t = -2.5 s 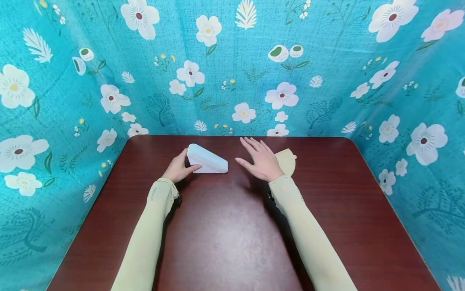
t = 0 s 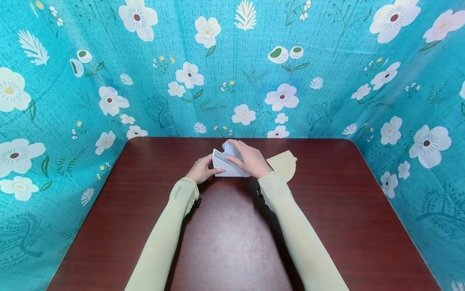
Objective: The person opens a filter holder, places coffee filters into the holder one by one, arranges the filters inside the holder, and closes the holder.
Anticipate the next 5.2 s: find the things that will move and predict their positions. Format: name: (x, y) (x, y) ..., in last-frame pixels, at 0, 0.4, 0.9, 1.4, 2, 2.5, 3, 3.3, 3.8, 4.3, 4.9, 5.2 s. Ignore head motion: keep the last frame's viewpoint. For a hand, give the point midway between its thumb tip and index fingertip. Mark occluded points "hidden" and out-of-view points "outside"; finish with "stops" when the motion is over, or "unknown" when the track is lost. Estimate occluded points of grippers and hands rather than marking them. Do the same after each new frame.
left hand: (227, 164) (227, 165) (226, 165) (226, 165) (226, 165) (226, 166) (227, 165) (226, 159) (227, 153) stops
right hand: (230, 150) (239, 148) (256, 148) (271, 156) (275, 158) (275, 158) (283, 156) (292, 153) (290, 157) (293, 154) (298, 153) (298, 151)

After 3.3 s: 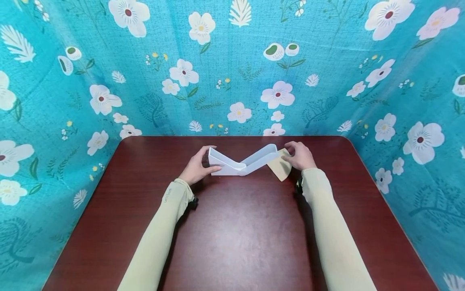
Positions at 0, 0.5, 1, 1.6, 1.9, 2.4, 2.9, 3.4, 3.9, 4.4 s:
brown paper coffee filter: (280, 166) (279, 164) (279, 164) (281, 162) (281, 161) (285, 156) (289, 152) (289, 139) (275, 130) (254, 140)
left hand: (222, 158) (223, 152) (224, 154) (223, 154) (223, 154) (223, 153) (224, 154) (227, 152) (236, 142) (239, 142)
right hand: (288, 151) (286, 155) (289, 152) (294, 151) (294, 149) (299, 146) (302, 142) (301, 132) (291, 124) (265, 135)

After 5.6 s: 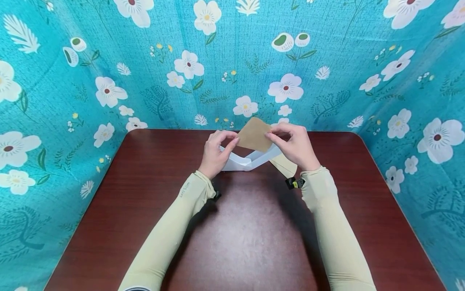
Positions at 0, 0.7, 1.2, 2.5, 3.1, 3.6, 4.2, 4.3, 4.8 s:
brown paper coffee filter: (255, 135) (252, 141) (250, 139) (231, 142) (229, 147) (230, 151) stops
left hand: (243, 138) (243, 136) (240, 134) (222, 130) (222, 136) (224, 140) (226, 141) (226, 141) (227, 148)
right hand: (270, 134) (265, 136) (266, 135) (244, 139) (242, 146) (242, 149) stops

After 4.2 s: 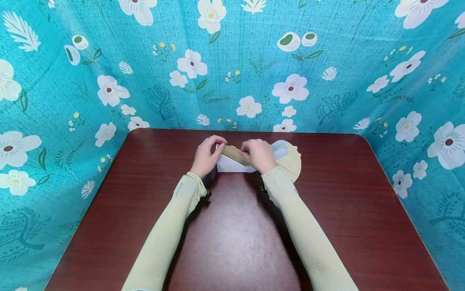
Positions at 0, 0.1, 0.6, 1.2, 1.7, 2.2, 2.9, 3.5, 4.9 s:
left hand: (229, 142) (229, 143) (229, 150) (229, 152) (229, 152) (227, 150) stops
right hand: (245, 152) (245, 152) (244, 153) (246, 152) (269, 137) (295, 131) (300, 149) (300, 150) (306, 144)

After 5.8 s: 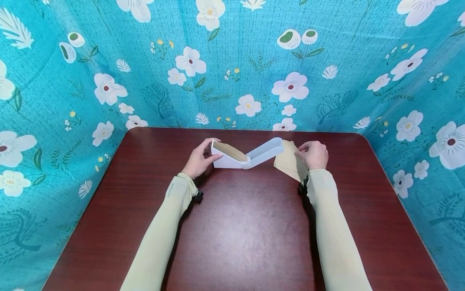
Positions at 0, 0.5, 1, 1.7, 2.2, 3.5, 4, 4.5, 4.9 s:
brown paper coffee filter: (290, 158) (293, 154) (295, 144) (286, 124) (268, 129) (238, 134) (232, 136) (228, 142) (228, 146)
left hand: (224, 148) (224, 148) (223, 141) (233, 134) (246, 134) (230, 128) (225, 128) (220, 130) (219, 133)
right hand: (303, 150) (305, 146) (307, 136) (303, 119) (286, 124) (254, 132) (248, 134) (242, 139) (240, 141)

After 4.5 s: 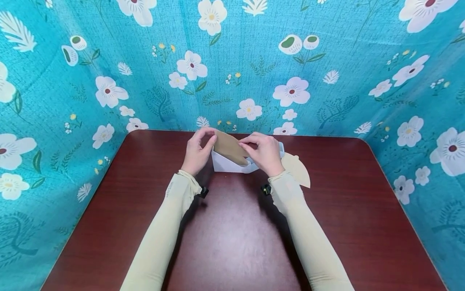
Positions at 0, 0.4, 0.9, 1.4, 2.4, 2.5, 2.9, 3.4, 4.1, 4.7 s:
left hand: (221, 134) (220, 137) (223, 140) (224, 145) (224, 146) (224, 146) (230, 144) (271, 166) (287, 187) (284, 188)
right hand: (242, 143) (241, 145) (241, 151) (241, 155) (239, 154) (240, 153) (260, 140) (302, 135) (306, 161) (303, 165)

